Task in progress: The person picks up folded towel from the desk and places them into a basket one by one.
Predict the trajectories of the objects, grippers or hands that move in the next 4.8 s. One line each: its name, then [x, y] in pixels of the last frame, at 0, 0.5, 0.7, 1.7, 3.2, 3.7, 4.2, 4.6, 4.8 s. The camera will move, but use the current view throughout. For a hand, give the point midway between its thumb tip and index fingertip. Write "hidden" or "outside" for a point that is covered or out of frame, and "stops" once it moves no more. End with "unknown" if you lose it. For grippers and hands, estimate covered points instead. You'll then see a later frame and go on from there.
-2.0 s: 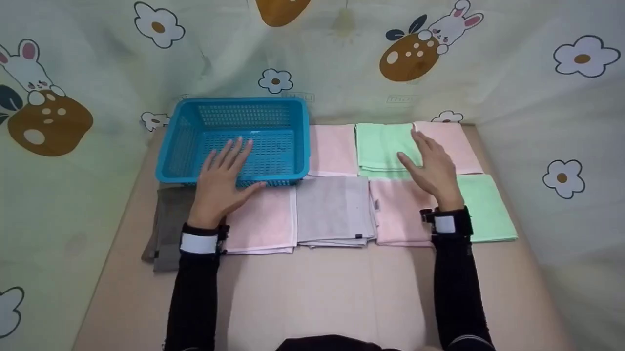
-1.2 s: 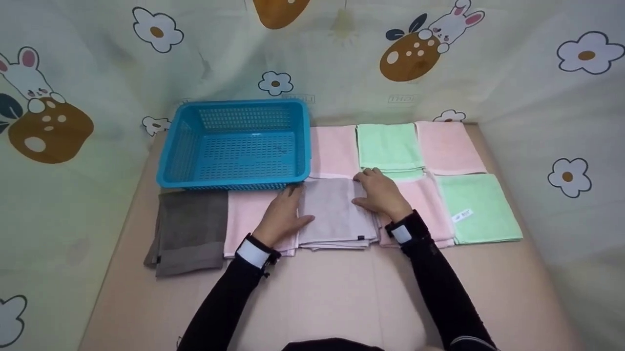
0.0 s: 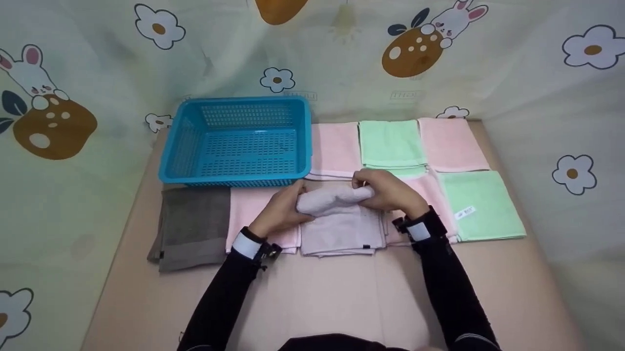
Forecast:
light gray folded towel: [340, 216] [341, 217] [340, 216] [315, 160] [268, 147] [269, 151] stops
left hand: [309, 209] [315, 205] [314, 204] [271, 148] [243, 147] [249, 161] stops
right hand: [356, 200] [360, 200] [359, 200] [345, 143] [281, 130] [281, 135] [288, 151] [291, 153] [283, 148]

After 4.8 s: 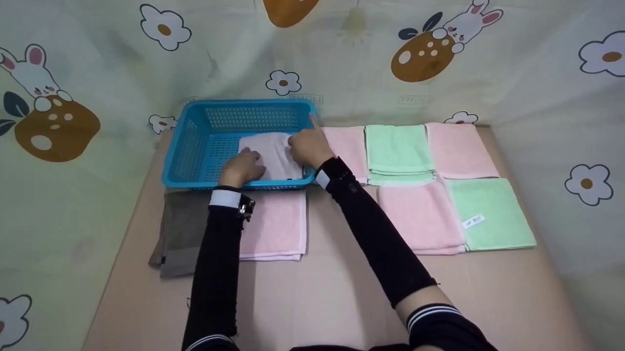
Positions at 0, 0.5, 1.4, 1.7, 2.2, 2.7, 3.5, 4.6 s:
pink folded towel: [274, 225] [274, 225] [274, 225] [274, 226] [307, 225] [338, 226] stops
left hand: [257, 164] [260, 151] [244, 211] [254, 214] [287, 213] [316, 214] [298, 210] [307, 206]
right hand: [288, 152] [294, 149] [307, 164] [307, 164] [308, 165] [314, 171] [348, 199] [355, 207]

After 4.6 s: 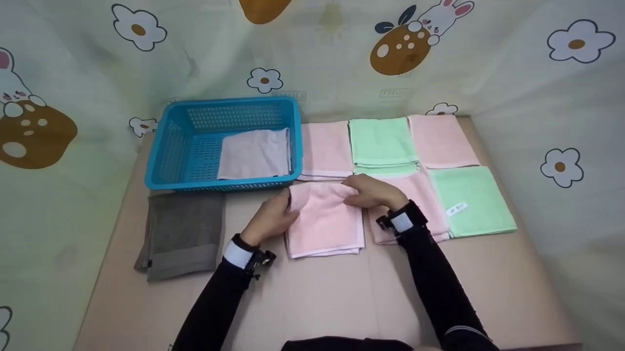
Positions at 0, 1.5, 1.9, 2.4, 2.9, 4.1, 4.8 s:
pink folded towel: [325, 219] [306, 175] [282, 142] [260, 127] [256, 147] stops
left hand: [293, 202] [270, 176] [251, 145] [226, 131] [225, 150] [240, 160] [151, 214]
right hand: [341, 201] [329, 150] [317, 121] [290, 107] [276, 129] unknown

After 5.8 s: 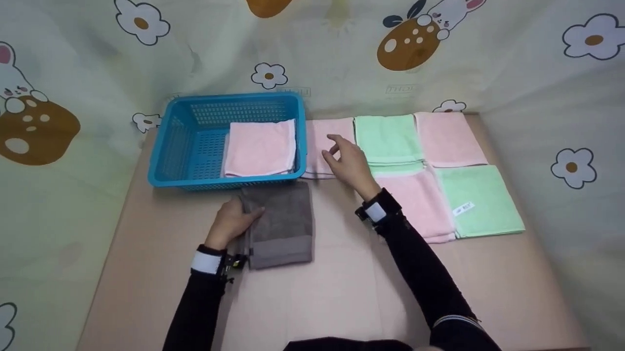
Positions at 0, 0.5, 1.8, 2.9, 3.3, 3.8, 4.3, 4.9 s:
dark gray-brown folded towel: [278, 224] [312, 221] [329, 217] [278, 140] [267, 133] [263, 135] [264, 141] [266, 143]
left hand: [251, 210] [287, 207] [303, 196] [237, 131] [246, 127] [243, 136] [251, 146] [254, 148]
right hand: [321, 147] [333, 182] [333, 189] [306, 116] [288, 116] [278, 129] [280, 138] [281, 141]

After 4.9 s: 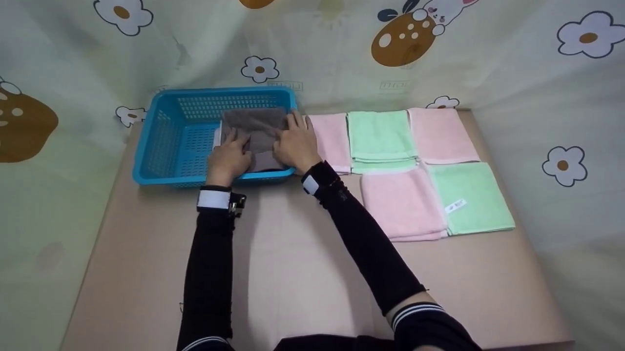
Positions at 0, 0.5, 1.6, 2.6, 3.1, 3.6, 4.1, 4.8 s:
pink folded towel: [332, 140] [332, 140] [324, 146] [318, 210] [318, 210] [325, 211] stops
left hand: [245, 145] [246, 140] [250, 147] [251, 148] [249, 148] [263, 147] [294, 206] [294, 216]
right hand: [272, 137] [274, 133] [300, 157] [305, 219] [303, 217] [315, 198] [344, 168] [341, 192]

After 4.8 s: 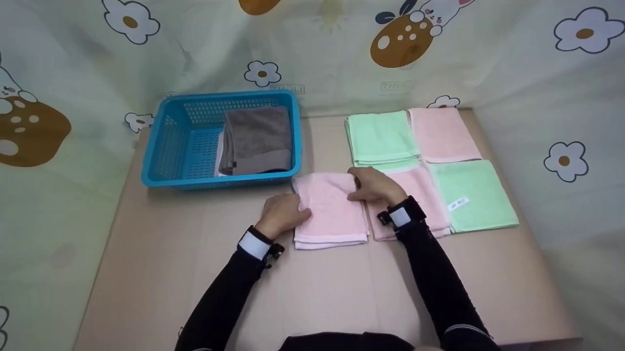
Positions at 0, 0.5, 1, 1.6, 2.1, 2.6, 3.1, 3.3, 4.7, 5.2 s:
pink folded towel: [329, 210] [330, 210] [330, 211] [335, 201] [329, 195] [291, 148] [264, 129] [260, 129] [255, 137] [257, 136]
left hand: [298, 216] [300, 206] [301, 211] [311, 193] [302, 186] [253, 152] [239, 139] [233, 137] [233, 152] [234, 150]
right hand: [344, 192] [344, 201] [345, 198] [358, 189] [354, 183] [318, 132] [290, 111] [284, 111] [277, 131] [281, 127]

